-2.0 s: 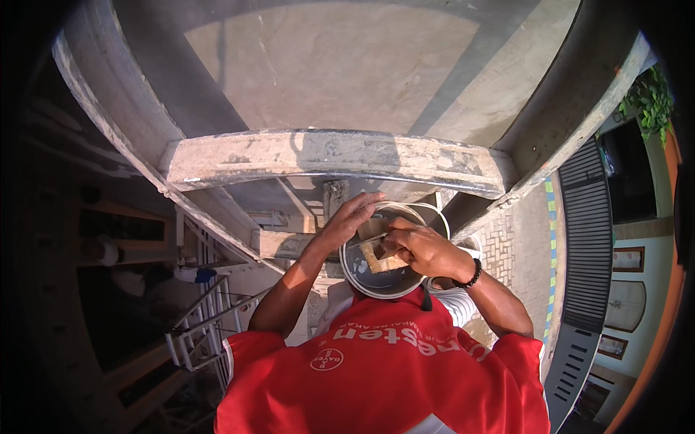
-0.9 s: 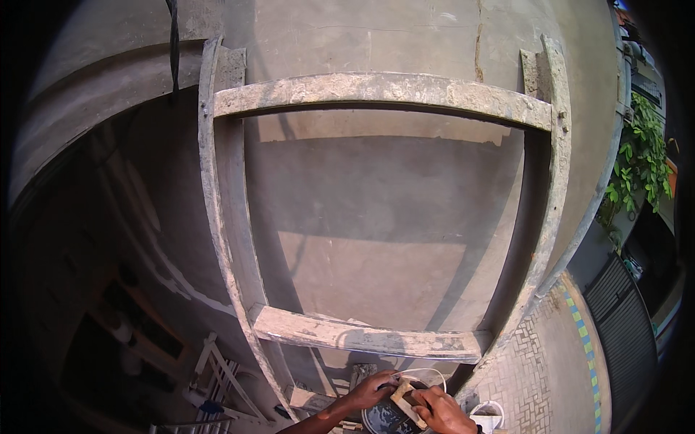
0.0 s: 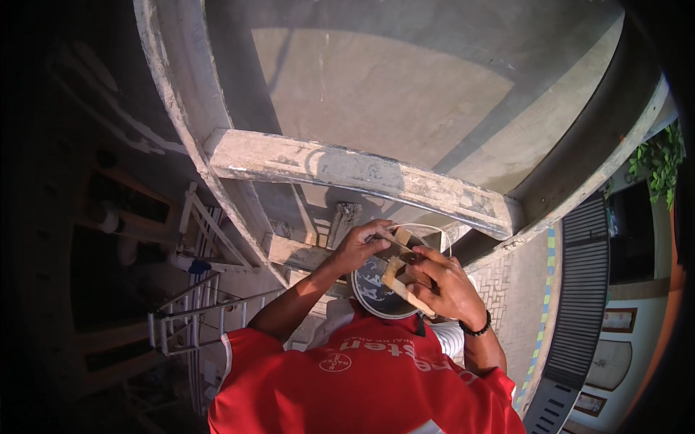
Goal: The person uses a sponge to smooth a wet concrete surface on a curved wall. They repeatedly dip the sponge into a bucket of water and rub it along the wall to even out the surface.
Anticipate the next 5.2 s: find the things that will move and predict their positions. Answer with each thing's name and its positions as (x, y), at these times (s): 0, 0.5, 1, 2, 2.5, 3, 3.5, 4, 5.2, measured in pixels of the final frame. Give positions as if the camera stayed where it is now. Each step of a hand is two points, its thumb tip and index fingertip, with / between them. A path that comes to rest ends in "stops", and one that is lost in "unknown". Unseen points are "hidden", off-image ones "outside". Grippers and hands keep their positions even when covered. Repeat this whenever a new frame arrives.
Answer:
small white water bucket: (391, 279) (394, 276) (395, 276) (390, 268) (392, 271) (405, 277) (391, 273) (378, 270) (361, 271)
wooden sponge float with handle: (408, 278) (424, 272) (449, 292) hidden hidden hidden hidden hidden (551, 171)
thin flat brown scraper sheet: (399, 243) (409, 244) (426, 255) hidden hidden hidden hidden hidden hidden
left hand: (389, 245)/(391, 242) (385, 237)/(392, 236) (382, 236)/(393, 234) (379, 235)/(388, 225) (382, 239)/(391, 231) (393, 248)/(409, 235) (363, 247)/(386, 235) (356, 245)/(372, 211) (336, 247)/(357, 221)
right hand: (415, 289)/(414, 270) (425, 279)/(430, 260) (450, 303)/(449, 285) unknown

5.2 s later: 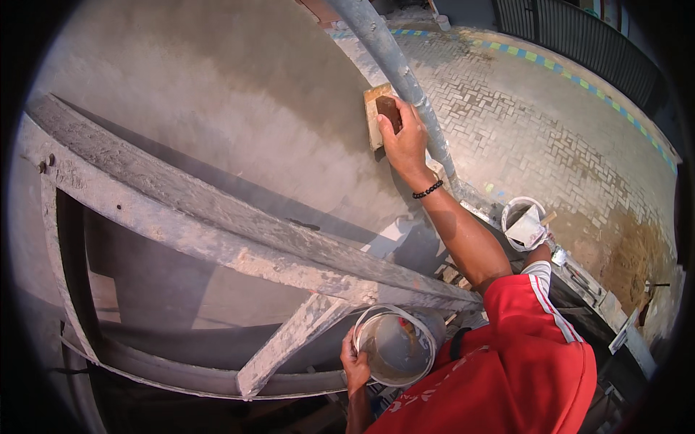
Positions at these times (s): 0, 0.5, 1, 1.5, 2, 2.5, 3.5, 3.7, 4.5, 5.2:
wooden sponge float with handle: (381, 117) (386, 120) (391, 119) (386, 130) (392, 157) (395, 174) (391, 171) (366, 95) (405, 358) (407, 273)
left hand: (363, 354)/(354, 328) (361, 352)/(353, 324) (361, 352)/(354, 325) (360, 348)/(353, 323) (359, 347)/(352, 321) (361, 351)/(354, 324) (363, 350)/(356, 323) (365, 350)/(358, 324) (369, 341)/(370, 318) (369, 340)/(370, 317)
right hand: (381, 117)/(391, 102) (384, 128)/(392, 108) (392, 122)/(400, 104) (383, 132)/(391, 113) (391, 162)/(394, 143) (397, 177)/(399, 158) (391, 174)/(393, 154) (365, 95)/(372, 70) (408, 358)/(396, 355) (405, 350)/(405, 344)

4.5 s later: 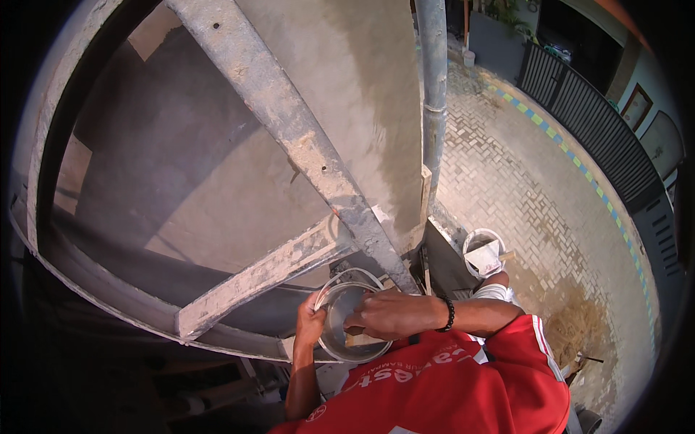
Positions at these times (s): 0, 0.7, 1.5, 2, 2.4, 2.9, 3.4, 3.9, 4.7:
wooden sponge float with handle: (366, 331) (393, 244) (421, 127) (397, 135) (386, 148) (395, 146) (403, 138) (418, 117) (411, 142)
right hand: (369, 332)/(356, 326) (355, 330)/(356, 325) (426, 127)/(435, 100) (399, 140)/(401, 119) (390, 146)/(392, 128) (398, 143)/(400, 125) (406, 139)/(407, 121) (421, 120)/(425, 101) (413, 143)/(412, 127)

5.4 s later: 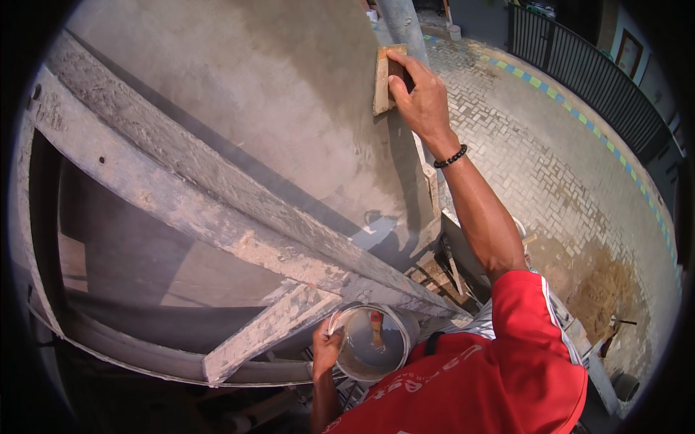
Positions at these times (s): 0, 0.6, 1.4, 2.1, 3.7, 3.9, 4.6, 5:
wooden sponge float with handle: (389, 78) (381, 118) (404, 107) (377, 156) hidden (360, 342) (339, 104) (351, 120)
right hand: (401, 82)/(398, 57) (385, 121)/(383, 99) (411, 110)/(410, 87) (379, 162)/(379, 142) (380, 345)/(381, 341) (364, 347)/(356, 344) (341, 121)/(346, 86) (349, 137)/(350, 107)

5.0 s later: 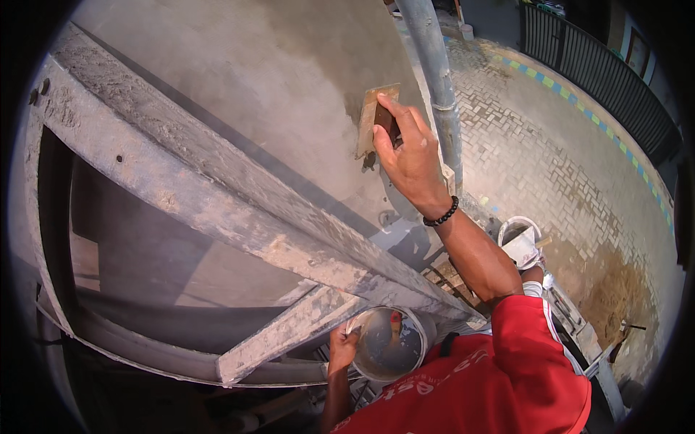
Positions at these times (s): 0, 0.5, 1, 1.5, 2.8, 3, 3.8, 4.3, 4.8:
wooden sponge float with handle: (377, 120) (350, 162) (320, 129) (341, 180) (334, 164) (365, 184) (368, 181) (356, 195) (383, 219)
left hand: (356, 330)/(361, 317) (354, 335)/(356, 315) (354, 333)/(358, 319) (354, 331)/(359, 315) (352, 335)/(356, 330) (353, 335)/(356, 331) (353, 332)/(356, 320) stops
right hand: (375, 137)/(375, 107) (352, 177)/(342, 154) (332, 158)/(319, 139) (344, 182)/(334, 162) (342, 183)/(339, 163) (365, 196)/(358, 180) (371, 191)/(368, 169) (364, 200)/(352, 179) (391, 227)/(382, 214)

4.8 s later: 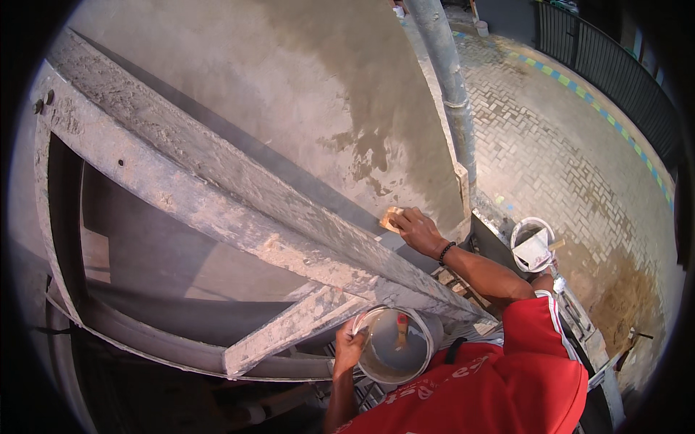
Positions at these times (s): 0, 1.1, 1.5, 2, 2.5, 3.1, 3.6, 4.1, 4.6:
wooden sponge float with handle: (392, 219) (410, 290) (420, 338) (438, 125) (431, 156) (422, 176) (419, 175) (416, 166) (399, 186)
right hand: (400, 227)/(391, 214) (401, 346)/(400, 343) (421, 338)/(394, 316) (444, 133)/(449, 108) (434, 155)/(431, 136) (424, 174)/(424, 158) (419, 177)/(417, 161) (416, 164)/(416, 147) (400, 189)/(397, 172)

